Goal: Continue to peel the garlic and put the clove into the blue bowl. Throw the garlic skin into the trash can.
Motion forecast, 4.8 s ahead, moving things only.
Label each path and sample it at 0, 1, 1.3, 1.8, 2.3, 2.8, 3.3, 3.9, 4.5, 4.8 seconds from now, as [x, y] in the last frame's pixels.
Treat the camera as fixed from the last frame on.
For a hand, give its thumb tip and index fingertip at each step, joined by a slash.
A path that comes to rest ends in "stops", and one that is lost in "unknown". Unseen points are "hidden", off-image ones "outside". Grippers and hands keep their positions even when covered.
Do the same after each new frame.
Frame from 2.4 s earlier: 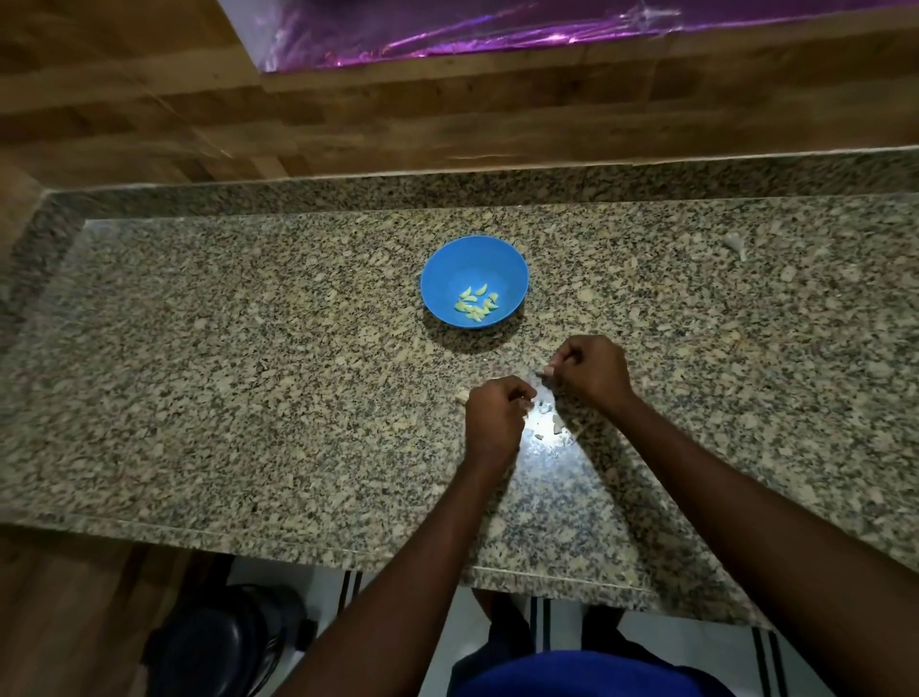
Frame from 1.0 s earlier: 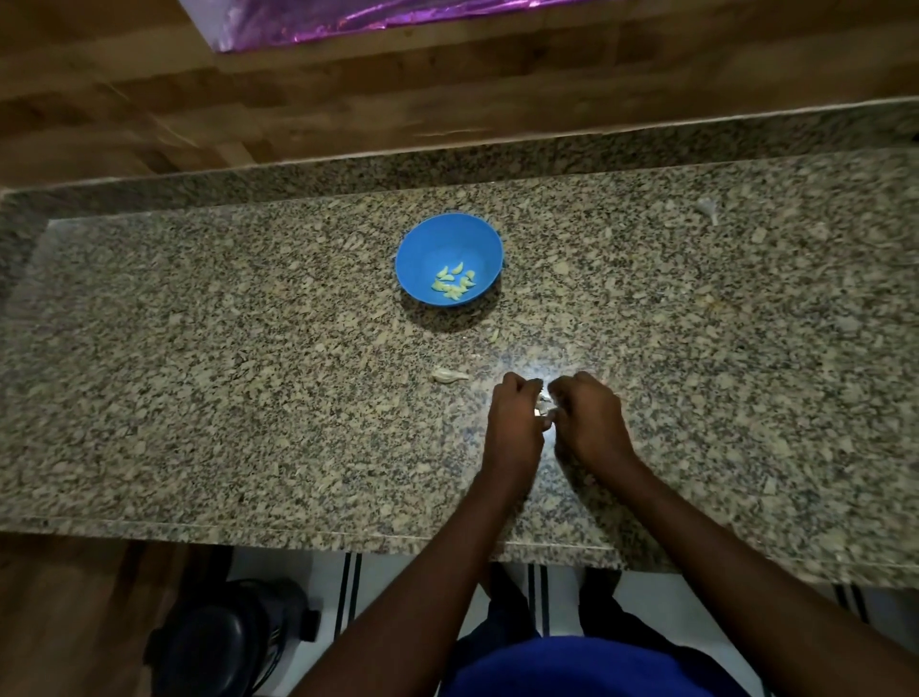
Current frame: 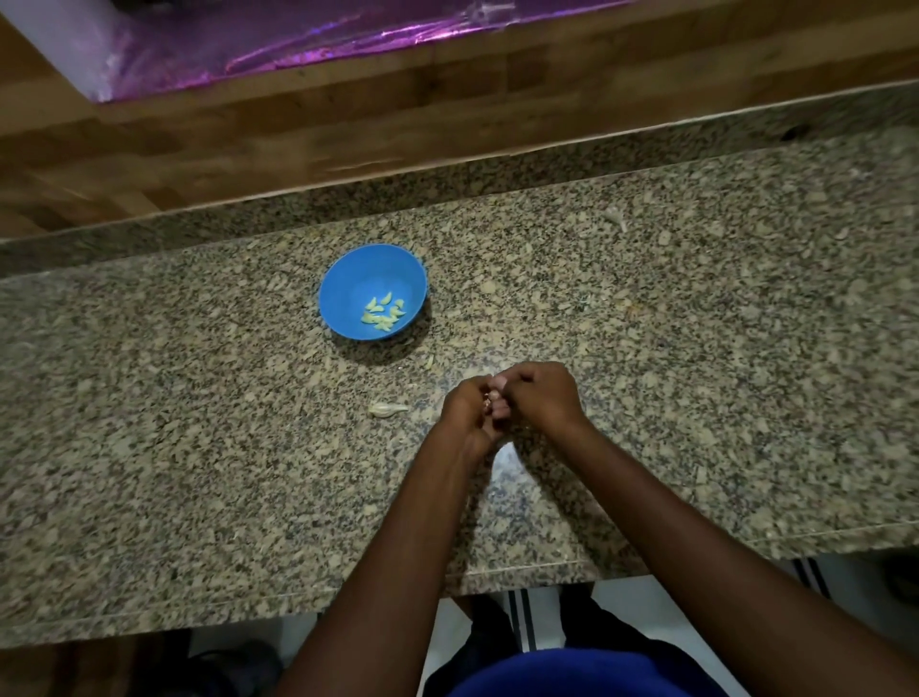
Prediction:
handful of garlic skins: [491, 400] [565, 302] [527, 337] [435, 430] [382, 487] [234, 615] outside outside outside hidden
papery garlic skin piece: [617, 217] [620, 208] hidden hidden hidden [243, 594] outside outside hidden hidden
left hand: [498, 392]/[504, 386] [571, 289]/[587, 292] [532, 322]/[547, 322] [437, 413]/[453, 409] [385, 464]/[401, 466] [222, 596]/[246, 575] outside outside outside outside
right hand: [501, 384]/[497, 391] [618, 223]/[618, 215] [590, 269]/[592, 275] [499, 413]/[510, 412] [465, 449]/[465, 458] [263, 583]/[255, 588] outside outside outside outside

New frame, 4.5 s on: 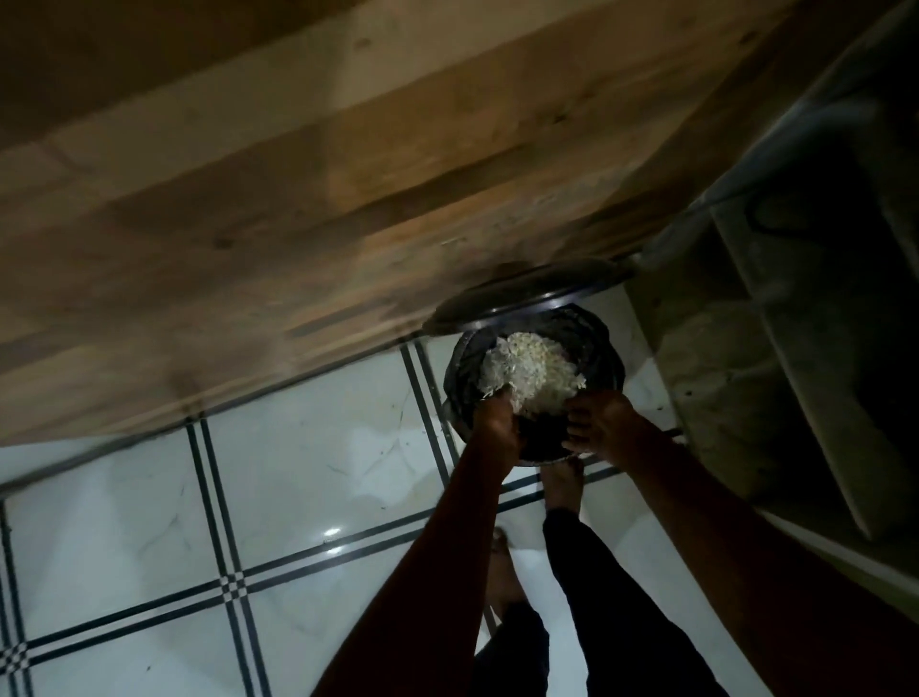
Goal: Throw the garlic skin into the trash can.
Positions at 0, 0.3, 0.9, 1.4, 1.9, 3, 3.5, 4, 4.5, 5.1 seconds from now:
left hand: [511, 386]/[524, 387] [552, 375]/[560, 369] [563, 416]/[563, 387] unknown
right hand: [595, 394]/[579, 402] [559, 379]/[541, 385] [696, 355]/[650, 361] unknown

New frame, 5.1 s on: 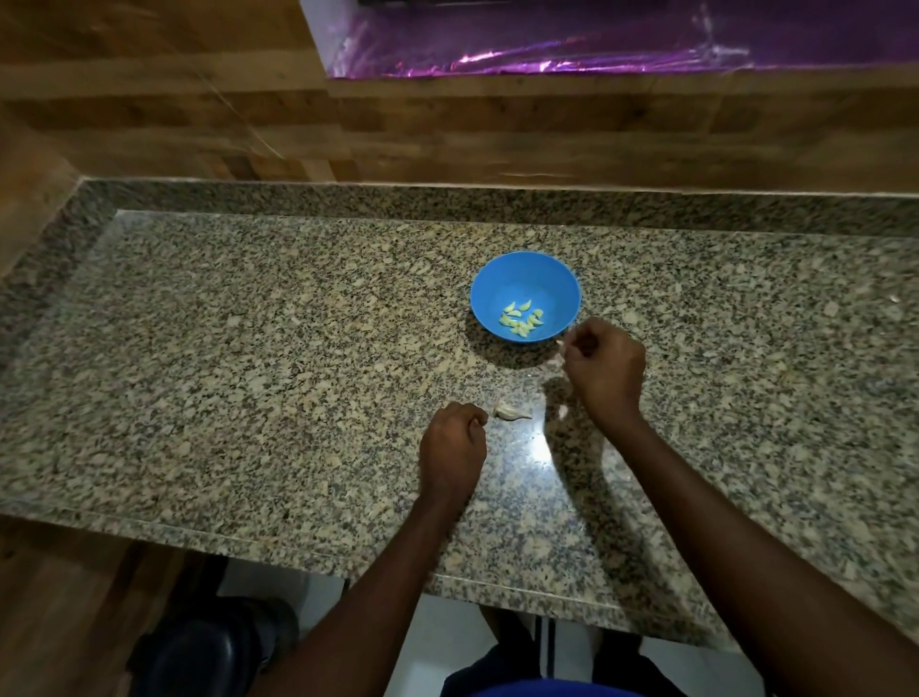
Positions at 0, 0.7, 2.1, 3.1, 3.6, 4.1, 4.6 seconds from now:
garlic piece with stem: [510, 414] [543, 396] [562, 398] [552, 374] stops
small garlic clove: hidden hidden [621, 413] [621, 440] [624, 437] [628, 435] [631, 432]
left hand: [470, 422]/[482, 421] [541, 409]/[539, 401] [555, 405]/[557, 391] [601, 435]/[605, 448] [565, 456]/[566, 419] [576, 467]/[568, 420] [626, 433]/[625, 431]
right hand: [570, 347]/[568, 347] [594, 376]/[595, 391] [617, 428]/[622, 421] [625, 440]/[622, 433] [624, 430]/[630, 438] [616, 430]/[622, 439] [641, 428]/[641, 436]

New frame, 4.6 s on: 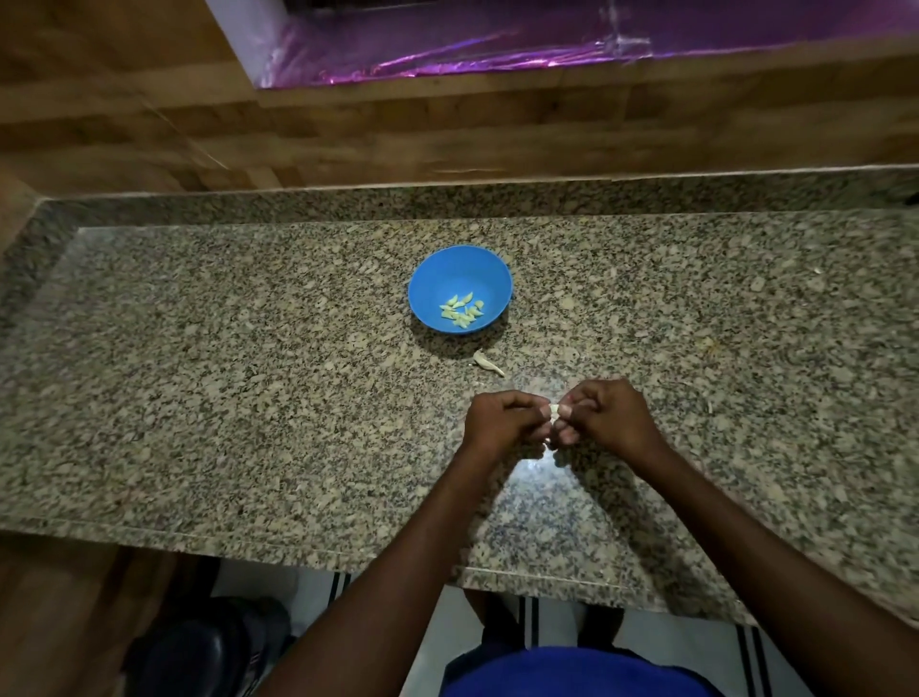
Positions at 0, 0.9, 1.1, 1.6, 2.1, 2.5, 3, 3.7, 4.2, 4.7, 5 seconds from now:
left hand: [549, 414]/[548, 411] [538, 418]/[541, 424] [533, 428]/[538, 422] [558, 416]/[558, 411] [552, 413]/[557, 409] [550, 415]/[552, 408] [548, 410]/[550, 396] [544, 414]/[542, 399] [547, 412]/[548, 409] [553, 413]/[553, 409] [556, 415]/[556, 418]
right hand: [564, 408]/[563, 416] [561, 425]/[574, 431] [578, 413]/[571, 434] [568, 409]/[568, 428] [570, 408]/[572, 432] [572, 434]/[568, 449] [563, 422]/[559, 426] [556, 412]/[560, 417] [553, 416]/[560, 419] [562, 415]/[560, 416] [570, 410]/[571, 415]

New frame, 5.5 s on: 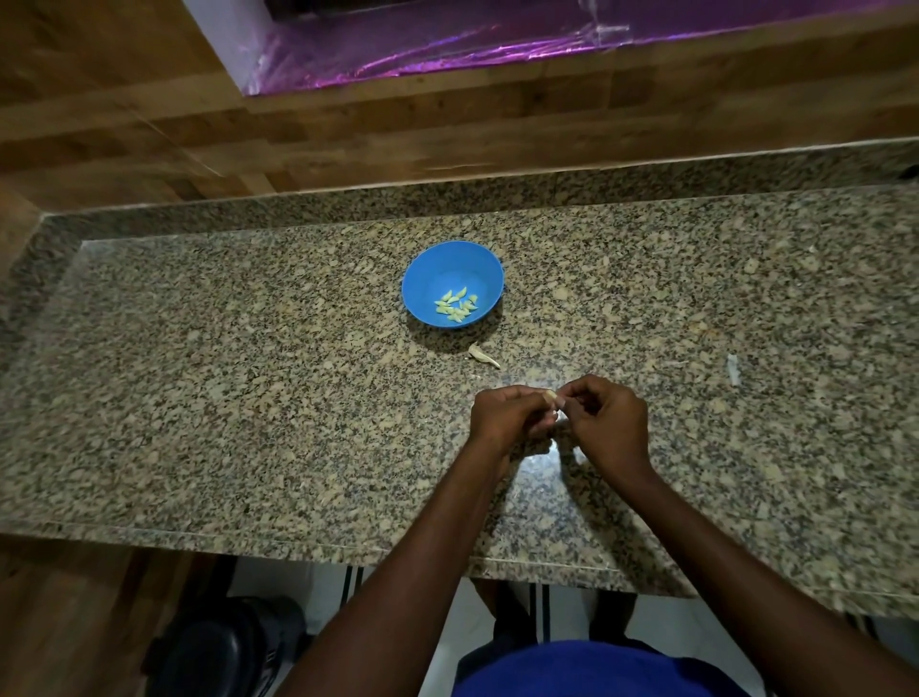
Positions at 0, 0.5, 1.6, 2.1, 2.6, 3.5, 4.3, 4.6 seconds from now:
small garlic clove: [551, 397] [553, 399] [552, 376] [547, 367] stops
papery garlic skin piece: [732, 369] [732, 369] [732, 369] [732, 369] [720, 383] [701, 405] hidden hidden
small garlic skin scraps: hidden hidden [531, 423] [551, 419] hidden hidden hidden hidden
left hand: [553, 407]/[557, 406] [553, 406]/[550, 413] [518, 421]/[520, 422] [532, 437]/[540, 436] [552, 441]/[566, 439] [529, 424]/[533, 425] [589, 467]/[609, 464] [583, 460]/[590, 454]
right hand: [563, 400]/[559, 398] [562, 398]/[558, 403] [558, 374]/[562, 374] [595, 438]/[590, 435] [698, 385]/[709, 359] [681, 421]/[713, 394] [691, 383]/[677, 376] [690, 395]/[672, 392]

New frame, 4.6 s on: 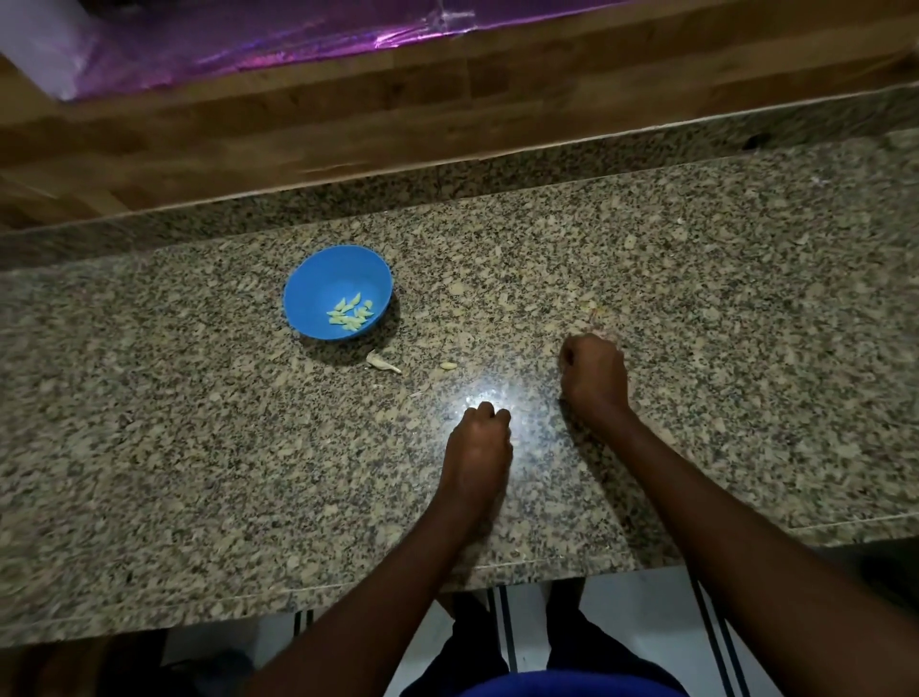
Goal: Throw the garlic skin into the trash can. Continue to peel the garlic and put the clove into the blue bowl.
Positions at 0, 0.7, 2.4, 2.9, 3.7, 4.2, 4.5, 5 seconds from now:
left hand: [493, 455]/[497, 448] [409, 426]/[415, 424] outside outside outside outside outside [207, 539]/[226, 527]
right hand: [585, 374]/[568, 374] [470, 420]/[448, 421] outside outside outside outside outside [264, 493]/[254, 500]

